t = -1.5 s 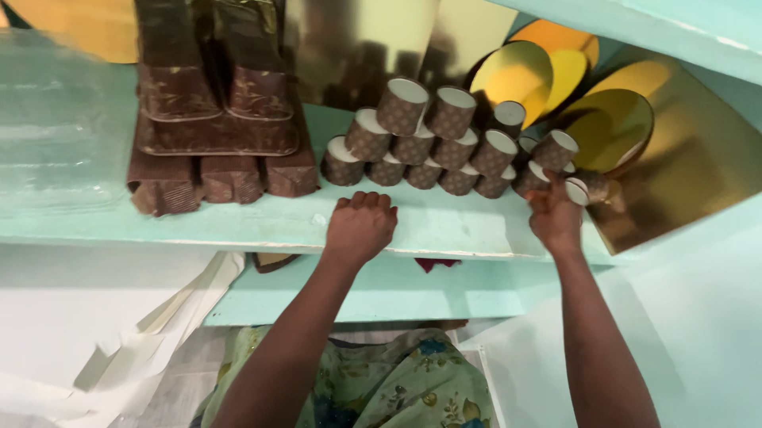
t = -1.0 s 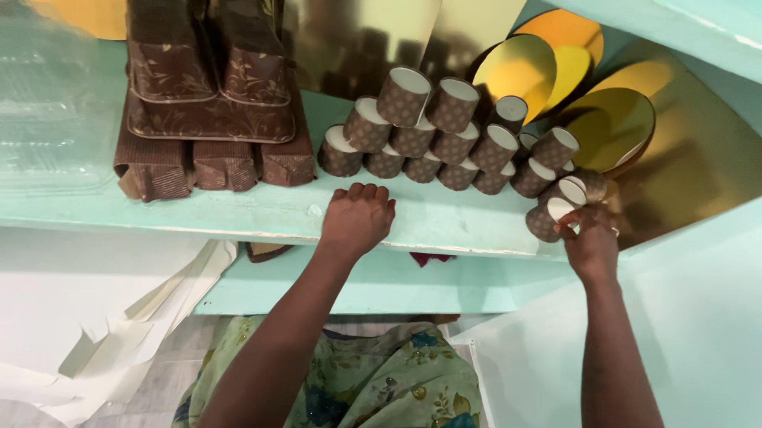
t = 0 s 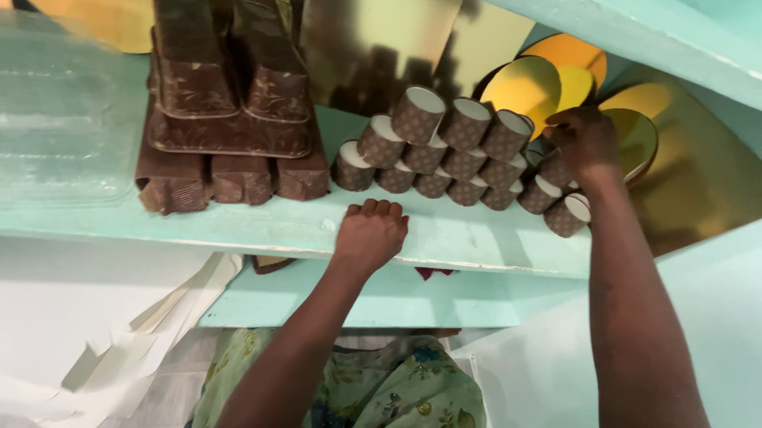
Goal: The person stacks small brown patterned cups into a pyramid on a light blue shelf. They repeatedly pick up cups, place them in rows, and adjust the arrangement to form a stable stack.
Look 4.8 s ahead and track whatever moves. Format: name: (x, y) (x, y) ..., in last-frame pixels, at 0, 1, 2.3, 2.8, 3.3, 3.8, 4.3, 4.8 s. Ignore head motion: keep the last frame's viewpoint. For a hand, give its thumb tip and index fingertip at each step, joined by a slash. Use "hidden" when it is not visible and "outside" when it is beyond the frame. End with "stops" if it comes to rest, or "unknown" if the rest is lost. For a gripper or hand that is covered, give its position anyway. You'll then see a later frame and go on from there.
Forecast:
brown patterned paper cup: (557, 168) (571, 128) (491, 95) stops
brown patterned paper cup: (539, 194) (539, 194) (536, 193) (583, 144) (451, 82) (448, 85) stops
brown patterned paper cup: (568, 214) (568, 214) (568, 214) (568, 214) (568, 214) (568, 214) (566, 220) (573, 180)
right hand: (548, 132)/(551, 124) (582, 135)/(584, 136) (547, 189)/(560, 183) (607, 160)/(606, 165) (489, 78)/(487, 80) (503, 84)/(498, 79) (573, 223)/(580, 215) (597, 192)/(596, 189)

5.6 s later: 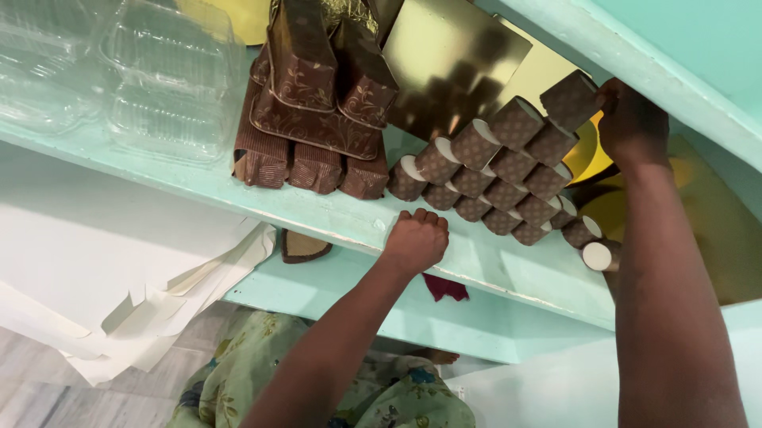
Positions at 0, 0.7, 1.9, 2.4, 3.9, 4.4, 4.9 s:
brown patterned paper cup: (562, 212) (562, 212) (568, 214) (555, 240) stops
brown patterned paper cup: (581, 231) (581, 231) hidden (583, 226) (564, 214) stops
right hand: (607, 101)/(604, 100) (589, 93)/(587, 88) (571, 217)/(568, 215) (568, 223)/(565, 221) (570, 206)/(575, 201) (554, 196)/(552, 192) (568, 205)/(563, 202)

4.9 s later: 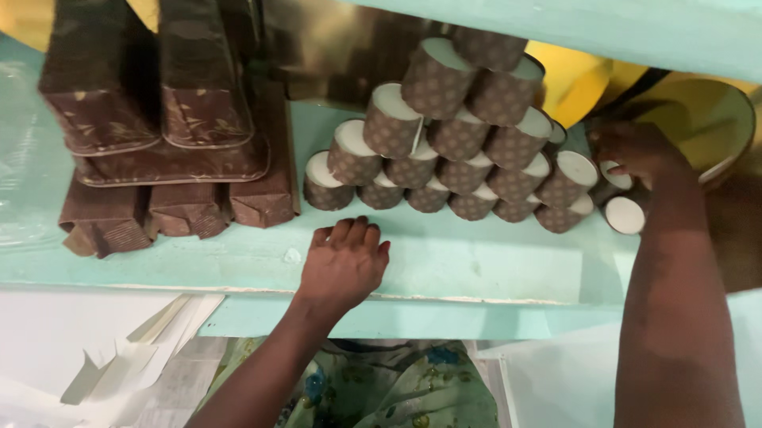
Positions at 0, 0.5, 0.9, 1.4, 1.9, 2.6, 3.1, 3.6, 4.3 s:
brown patterned paper cup: (555, 134) (551, 138) (582, 127) (635, 130) (462, 319) (624, 187) (576, 143) (575, 153) (575, 153)
brown patterned paper cup: hidden hidden hidden hidden (450, 280) (373, 232) (388, 242) (445, 273) (641, 106)
left hand: (384, 247)/(370, 241) (383, 246)/(368, 236) (381, 245)/(366, 236) (385, 239)/(371, 239) (468, 302)/(467, 293) (369, 240)/(367, 245) (379, 256)/(374, 263) (420, 265)/(429, 275) (413, 265)/(403, 254)
right hand: (597, 143)/(592, 138) (571, 149)/(563, 144) (611, 133)/(610, 126) (670, 128)/(668, 114) (521, 286)/(527, 281) (653, 194)/(662, 189) (609, 141)/(613, 132) (464, 308)/(481, 221) (630, 102)/(684, 62)

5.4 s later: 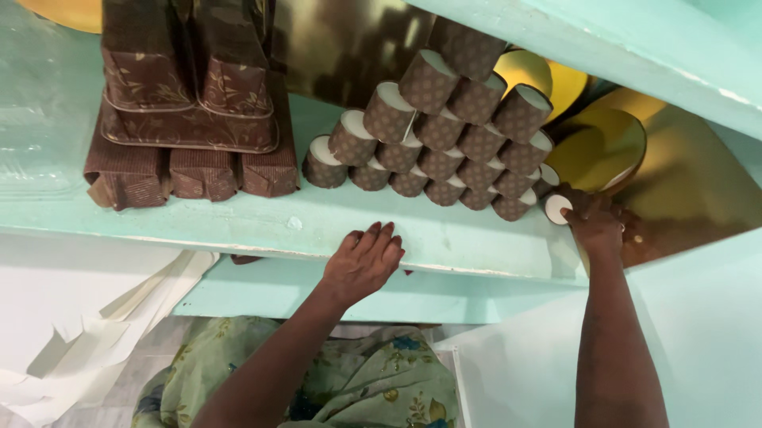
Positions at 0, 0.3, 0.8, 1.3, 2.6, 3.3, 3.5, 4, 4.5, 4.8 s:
brown patterned paper cup: (567, 208) (564, 209) (542, 241) (522, 235) (582, 90) (521, 83) stops
brown patterned paper cup: (544, 180) (544, 180) (544, 180) (544, 180) (544, 180) (544, 180) (544, 180) (536, 180) (544, 194) (562, 230)
right hand: (563, 212)/(598, 198) (559, 214)/(599, 196) (565, 234)/(573, 236) (560, 237)/(574, 223) (589, 88)/(625, 62) (604, 83)/(607, 75) (587, 155)/(586, 153) (523, 189)/(555, 170) (534, 188)/(559, 188) (561, 226)/(574, 226)

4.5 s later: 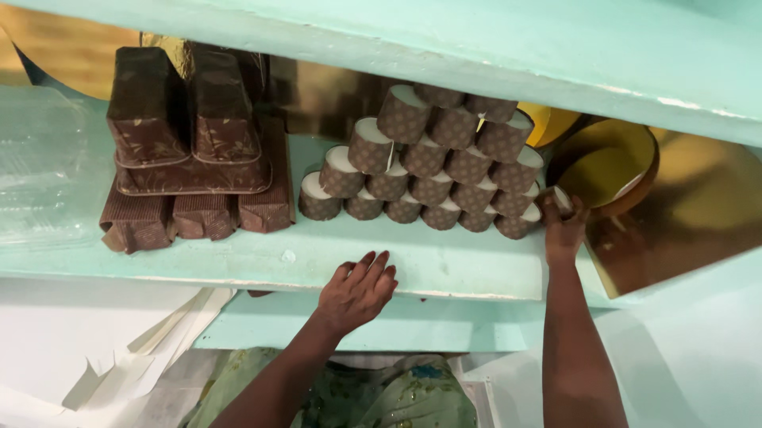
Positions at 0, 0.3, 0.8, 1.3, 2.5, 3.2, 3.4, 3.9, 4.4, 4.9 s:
brown patterned paper cup: (555, 204) (574, 242) (454, 296) (436, 359) (443, 90) hidden hidden hidden (457, 106) (436, 289)
left hand: (391, 279)/(388, 267) (395, 276)/(389, 266) (415, 319)/(400, 275) (437, 387)/(430, 323) (481, 97)/(440, 75) (461, 93)/(439, 54) (465, 84)/(445, 58) (467, 81)/(433, 53) (473, 105)/(432, 59) (437, 313)/(416, 268)
right hand: (546, 198)/(576, 195) (577, 237)/(596, 235) (446, 307)/(477, 281) (429, 375)/(468, 337) (417, 395)/(440, 373) (421, 390)/(443, 368) (422, 389)/(445, 367) (423, 388)/(445, 367) (425, 387)/(448, 365) (459, 362)/(466, 334)

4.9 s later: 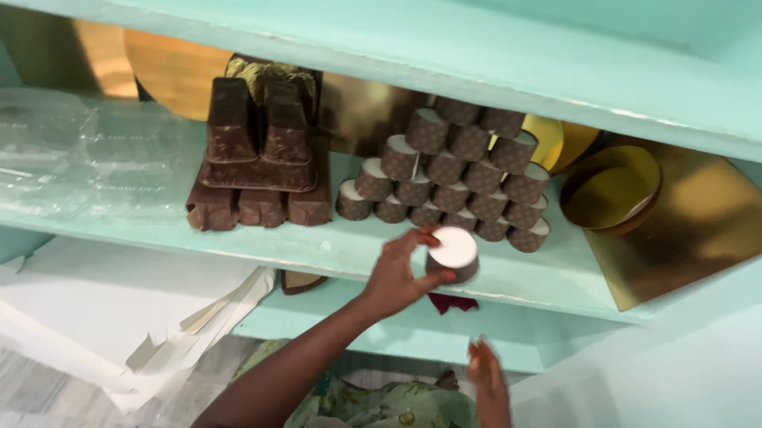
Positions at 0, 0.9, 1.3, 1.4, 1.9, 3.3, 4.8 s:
brown patterned paper cup: (451, 253) (582, 154) hidden hidden hidden hidden hidden
left hand: (453, 279)/(437, 242) (487, 152)/(481, 114) (498, 129)/(489, 104) (501, 129)/(492, 103) (487, 128)/(484, 107) (505, 133)/(494, 99) outside/(333, 419)
right hand: (476, 355)/(485, 335) (615, 132)/(612, 125) (590, 88)/(588, 84) (587, 82)/(586, 78) (581, 80)/(581, 75) (563, 92)/(560, 85) (476, 357)/(489, 346)

